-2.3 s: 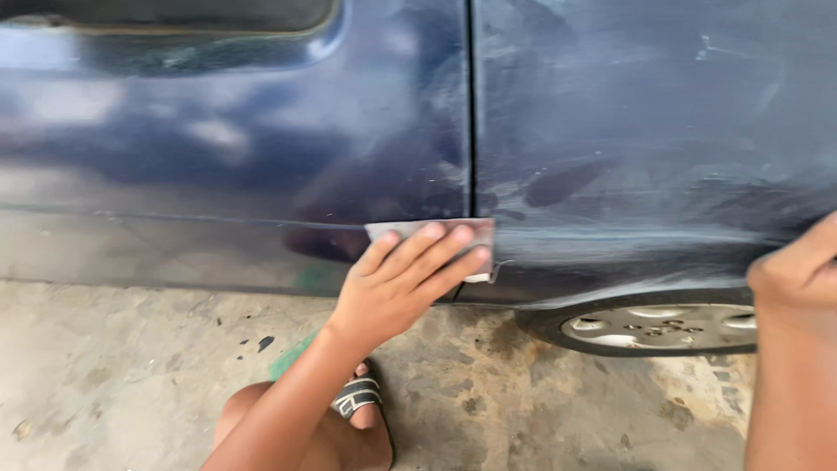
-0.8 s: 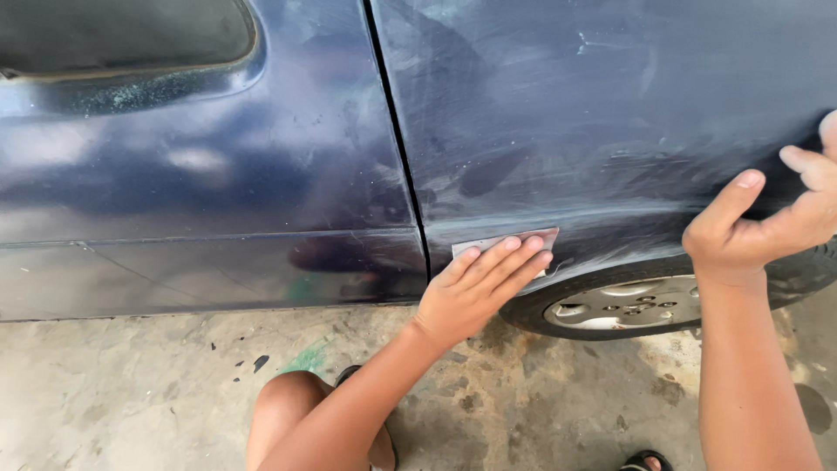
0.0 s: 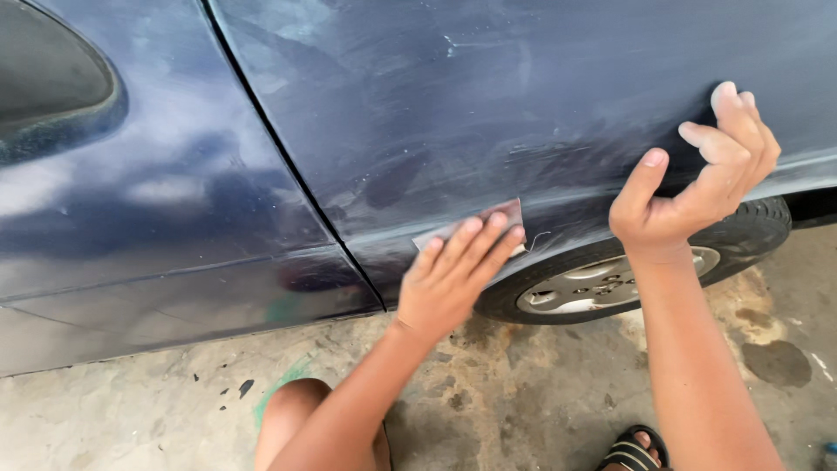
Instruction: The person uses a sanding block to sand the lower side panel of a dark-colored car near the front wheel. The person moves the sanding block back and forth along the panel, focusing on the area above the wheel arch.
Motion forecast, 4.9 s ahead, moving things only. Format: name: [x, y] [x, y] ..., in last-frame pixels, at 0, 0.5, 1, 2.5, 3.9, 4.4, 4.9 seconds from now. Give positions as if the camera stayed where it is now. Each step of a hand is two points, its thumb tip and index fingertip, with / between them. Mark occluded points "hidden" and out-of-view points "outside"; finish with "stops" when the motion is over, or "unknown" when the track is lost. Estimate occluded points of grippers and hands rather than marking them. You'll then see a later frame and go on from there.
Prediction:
sandpaper-wrapped sanding block: [476, 235] [396, 219] [317, 221] [332, 182] [591, 217] [529, 209] [437, 246]
left hand: [464, 241]/[516, 232] [422, 252]/[449, 215] [382, 232]/[387, 210] [367, 220]/[387, 175] [366, 291]/[397, 271] [273, 280]/[317, 266] [287, 274]/[324, 262]
right hand: [664, 154]/[681, 135] [663, 152]/[678, 135] [664, 152]/[680, 135] [660, 155]/[673, 134] [560, 246]/[602, 222] [491, 237]/[534, 211] [461, 251]/[484, 220]

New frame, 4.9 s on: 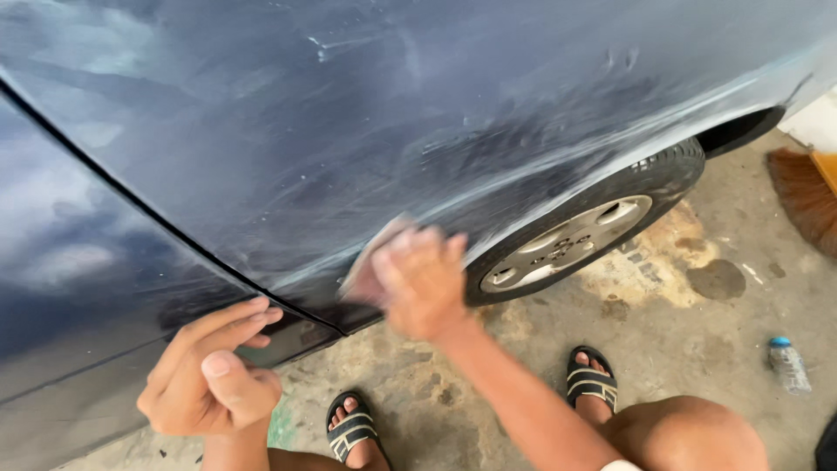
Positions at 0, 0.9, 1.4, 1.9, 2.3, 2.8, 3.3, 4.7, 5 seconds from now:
sandpaper-wrapped sanding block: [383, 262] [599, 151] [398, 248] [551, 143] [579, 141] [457, 203] [456, 213] [425, 240] [643, 130]
left hand: [205, 351]/[256, 316] [224, 314]/[264, 327] [253, 312]/[280, 346] [323, 302]/[328, 295] [333, 299]/[340, 301] [324, 294]/[331, 303] [322, 304]/[337, 300] [326, 301]/[341, 294] [325, 297]/[338, 298]
right hand: [410, 260]/[426, 224] [586, 185]/[596, 154] [401, 229]/[425, 212] [517, 179]/[545, 161] [534, 186]/[558, 174] [462, 237]/[467, 204] [473, 231]/[482, 185] [448, 215]/[484, 202] [597, 170]/[628, 135]

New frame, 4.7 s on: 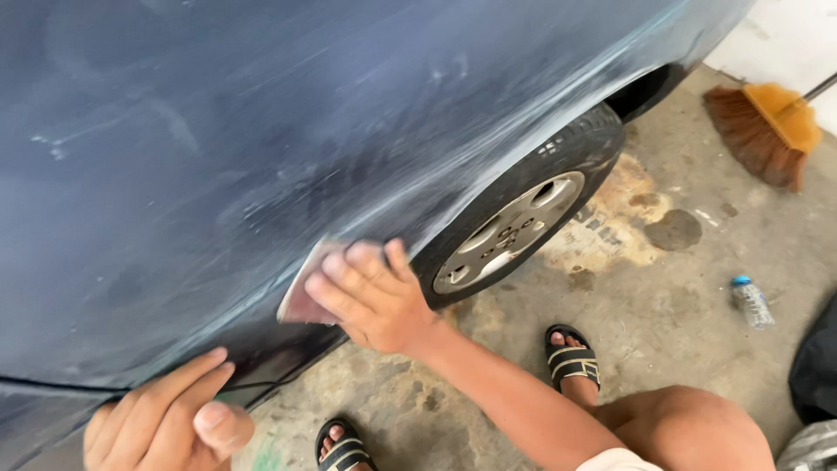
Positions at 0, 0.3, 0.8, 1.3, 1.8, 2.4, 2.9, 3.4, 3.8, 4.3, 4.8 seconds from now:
sandpaper-wrapped sanding block: [324, 283] [508, 133] [363, 263] [523, 128] [458, 163] [507, 126] [444, 173] [361, 268] [370, 268] [512, 116] [437, 186]
left hand: [194, 390]/[230, 367] [200, 382]/[231, 370] [196, 386]/[228, 370] [197, 385]/[228, 374] [299, 357]/[316, 339] [290, 350]/[316, 335] [301, 355]/[317, 336] [302, 368]/[319, 339] [303, 375]/[321, 346] [277, 367]/[312, 343] [274, 369]/[311, 345]
right hand: [351, 248]/[373, 233] [473, 182]/[498, 139] [395, 269]/[377, 231] [539, 166]/[523, 121] [450, 207]/[477, 174] [477, 163]/[495, 136] [456, 195]/[479, 166] [380, 264]/[374, 255] [390, 273]/[388, 237] [470, 174]/[505, 127] [429, 216]/[464, 170]

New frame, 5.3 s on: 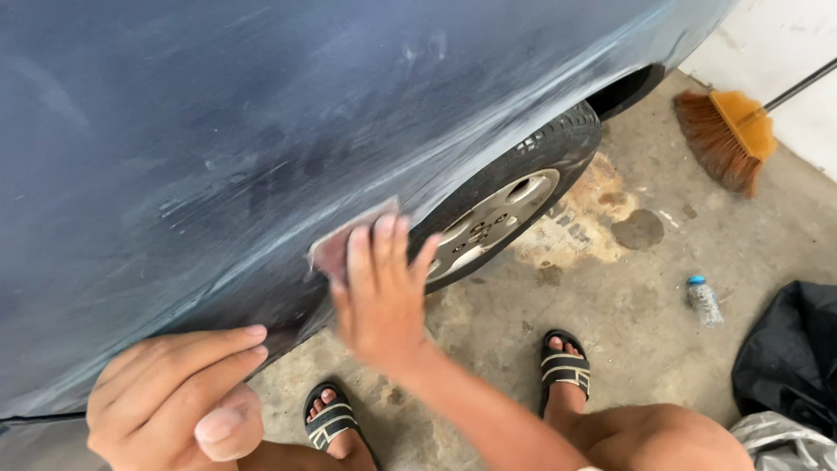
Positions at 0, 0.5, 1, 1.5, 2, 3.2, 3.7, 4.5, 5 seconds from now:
sandpaper-wrapped sanding block: [356, 242] [455, 140] [515, 104] [427, 167] [320, 275] [321, 295] [412, 192] [379, 216] [500, 113]
left hand: [211, 390]/[263, 354] [208, 392]/[261, 358] [217, 388]/[264, 357] [229, 387]/[271, 354] [211, 398]/[266, 353] [202, 406]/[264, 357] [192, 427]/[263, 357] [191, 434]/[265, 360] [189, 446]/[268, 362]
right hand: [361, 264]/[385, 209] [444, 199]/[455, 145] [465, 164]/[513, 108] [425, 194]/[471, 143] [333, 274]/[337, 258] [334, 289]/[339, 278] [395, 219]/[425, 226] [369, 235]/[407, 237] [449, 178]/[490, 125]

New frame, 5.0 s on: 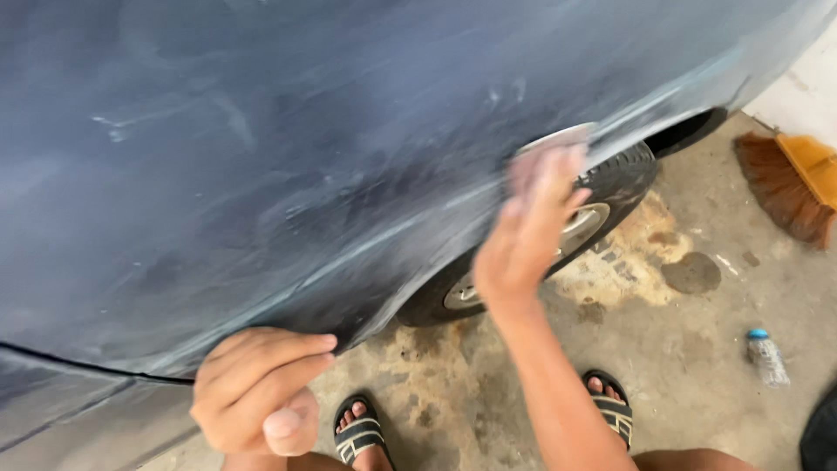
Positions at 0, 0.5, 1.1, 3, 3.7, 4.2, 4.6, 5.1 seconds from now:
sandpaper-wrapped sanding block: [549, 160] [507, 195] [270, 333] [552, 147] [503, 218] [393, 329] [459, 288] [525, 273]
left hand: [275, 420]/[331, 363] [227, 456]/[304, 382] outside/[248, 423] [159, 444]/[223, 385] outside/[264, 423] [351, 364]/[324, 312] [435, 313]/[418, 272] [495, 274]/[485, 244]
right hand: [498, 214]/[539, 170] [470, 237]/[499, 202] [296, 364]/[292, 307] [475, 218]/[505, 167] [538, 233]/[538, 199] [408, 320]/[411, 281] [496, 287]/[497, 259] [546, 275]/[555, 280]

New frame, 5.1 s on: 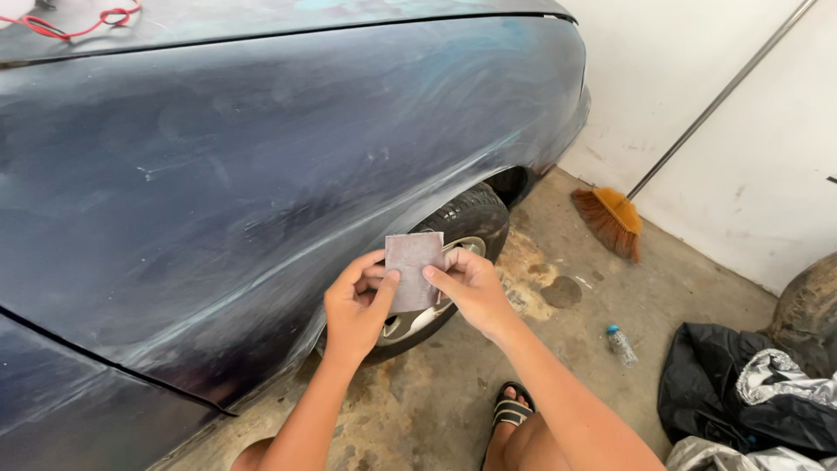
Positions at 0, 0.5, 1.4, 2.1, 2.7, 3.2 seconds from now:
left hand: [395, 274]/[386, 255] [410, 262]/[401, 252] [401, 267]/[400, 257] [404, 270]/[401, 257] [402, 273]/[400, 257] [389, 250]/[401, 253]
right hand: [428, 269]/[435, 274] [432, 271]/[450, 279] [415, 282]/[437, 288] [421, 277]/[441, 282] [419, 277]/[441, 279] [425, 275]/[447, 274]

